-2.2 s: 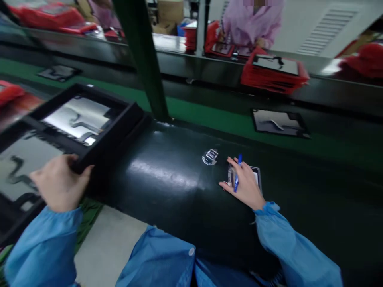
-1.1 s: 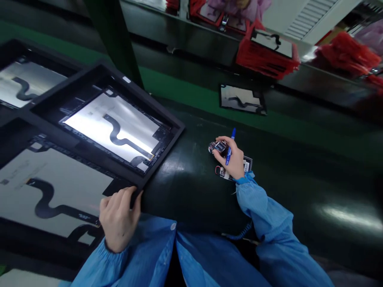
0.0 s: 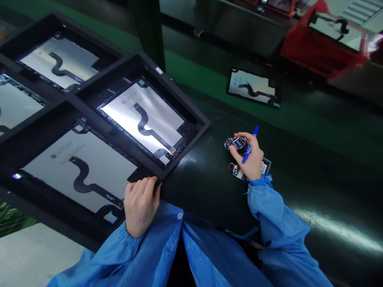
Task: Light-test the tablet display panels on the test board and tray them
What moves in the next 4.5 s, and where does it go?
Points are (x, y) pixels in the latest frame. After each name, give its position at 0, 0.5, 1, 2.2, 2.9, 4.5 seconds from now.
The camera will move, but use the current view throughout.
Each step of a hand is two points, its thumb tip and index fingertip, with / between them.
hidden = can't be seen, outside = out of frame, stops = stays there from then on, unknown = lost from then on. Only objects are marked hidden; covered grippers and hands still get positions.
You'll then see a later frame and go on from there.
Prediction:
black foam two-slot tray: (111, 148) (112, 147) (140, 166) (169, 150) hidden (164, 169)
tablet display panel with ribbon cable: (81, 174) (81, 174) (114, 187) (143, 140) hidden hidden
test circuit board: (251, 167) (251, 167) (251, 167) (251, 167) (260, 176) (274, 178)
chrome tally counter: (236, 143) (238, 143) (244, 144) (264, 137) stops
blue pen: (250, 144) (251, 143) (258, 145) (282, 138) (291, 174) (242, 147)
left hand: (159, 181)/(158, 180) (161, 183)/(160, 183) (173, 208)/(172, 207) (148, 186)/(145, 185) unknown
right hand: (231, 147)/(238, 135) (231, 147)/(239, 134) (238, 147)/(247, 136) (256, 140)/(267, 129) (260, 185)/(276, 161) (233, 150)/(233, 131)

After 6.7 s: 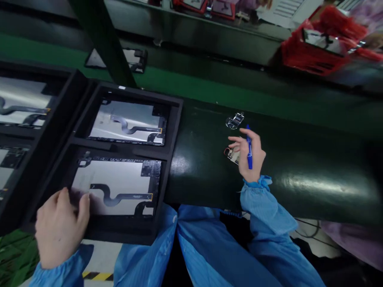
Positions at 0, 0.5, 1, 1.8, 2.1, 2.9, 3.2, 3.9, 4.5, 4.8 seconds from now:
tablet display panel with ribbon cable: (113, 187) hidden hidden (197, 148) (202, 149) (206, 143) (204, 141) stops
test circuit board: (237, 155) (246, 155) (247, 161) (244, 166) (243, 164) (234, 166) (234, 167) (231, 168) stops
blue pen: (249, 147) (262, 157) (262, 162) (263, 169) (265, 167) (248, 167) (240, 165) stops
right hand: (240, 141)/(238, 131) (255, 149)/(254, 142) (248, 159)/(255, 150) (243, 173)/(255, 153) (243, 163)/(259, 151) (232, 172)/(237, 152) (228, 166)/(228, 152) (235, 158)/(230, 151) (232, 158)/(229, 152) (230, 161)/(230, 152)

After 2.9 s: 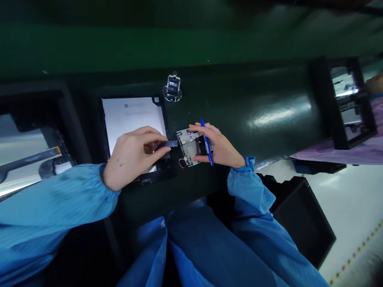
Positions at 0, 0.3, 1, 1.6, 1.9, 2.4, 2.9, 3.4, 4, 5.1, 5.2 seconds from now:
tablet display panel with ribbon cable: (136, 137) (136, 134) (135, 133) (135, 133) (135, 134) (136, 137) (129, 140) (130, 138) (135, 140) (152, 155) (151, 158)
test circuit board: (194, 145) (195, 146) (193, 146) (193, 147) (194, 147) (194, 145) (202, 143) stops
blue pen: (206, 142) (197, 143) (197, 141) (196, 141) (196, 141) (195, 139) (174, 177) (166, 172) (174, 171) (193, 170) (197, 168)
left hand: (170, 146)/(168, 141) (174, 148)/(174, 146) (175, 148)/(173, 148) (175, 148)/(172, 148) (175, 148)/(173, 148) (173, 147)/(170, 140) (119, 150)/(121, 129) (117, 150)/(121, 129) (123, 138)/(116, 112) (118, 132)/(120, 133) (122, 126)/(129, 130)
right hand: (192, 156)/(189, 129) (184, 150)/(178, 133) (189, 137)/(180, 131) (186, 139)/(181, 132) (186, 143)/(181, 132) (181, 140)/(183, 129) (127, 167)/(147, 168) (137, 164)/(149, 171) (163, 154)/(155, 148) (177, 160)/(171, 148) (180, 155)/(172, 146)

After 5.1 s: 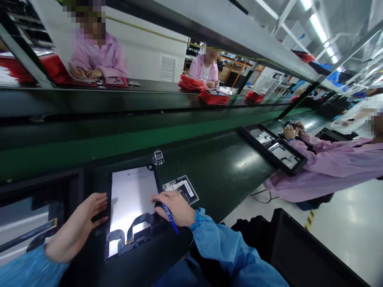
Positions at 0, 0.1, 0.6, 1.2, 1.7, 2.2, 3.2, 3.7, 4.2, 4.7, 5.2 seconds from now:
tablet display panel with ribbon cable: (133, 209) (132, 211) (175, 190) (125, 202) (111, 197) (101, 187) (112, 188) (110, 190) (107, 191) (111, 187) (107, 183)
test circuit board: (181, 191) (181, 191) (181, 191) (181, 191) (170, 189) (167, 187) (155, 183) (155, 183) (165, 185) (146, 181) (146, 181)
blue pen: (170, 218) (173, 213) (198, 181) (180, 189) (179, 189) (182, 182) (162, 168) (170, 171) (178, 182) (161, 171) (139, 184)
left hand: (108, 192)/(109, 194) (113, 187)/(117, 190) (146, 195)/(155, 188) (102, 195)/(111, 191) (77, 191)/(90, 190) (58, 196)/(64, 192) (69, 197)/(90, 187) (68, 199)/(84, 191) (66, 200)/(66, 198) (67, 197)/(90, 186) (70, 195)/(89, 185)
right hand: (155, 209)/(150, 200) (157, 204)/(150, 197) (179, 174)/(176, 165) (161, 186)/(156, 167) (170, 207)/(168, 173) (176, 175)/(173, 177) (149, 162)/(152, 145) (158, 164)/(157, 152) (171, 175)/(170, 178) (148, 165)/(151, 148) (121, 185)/(143, 150)

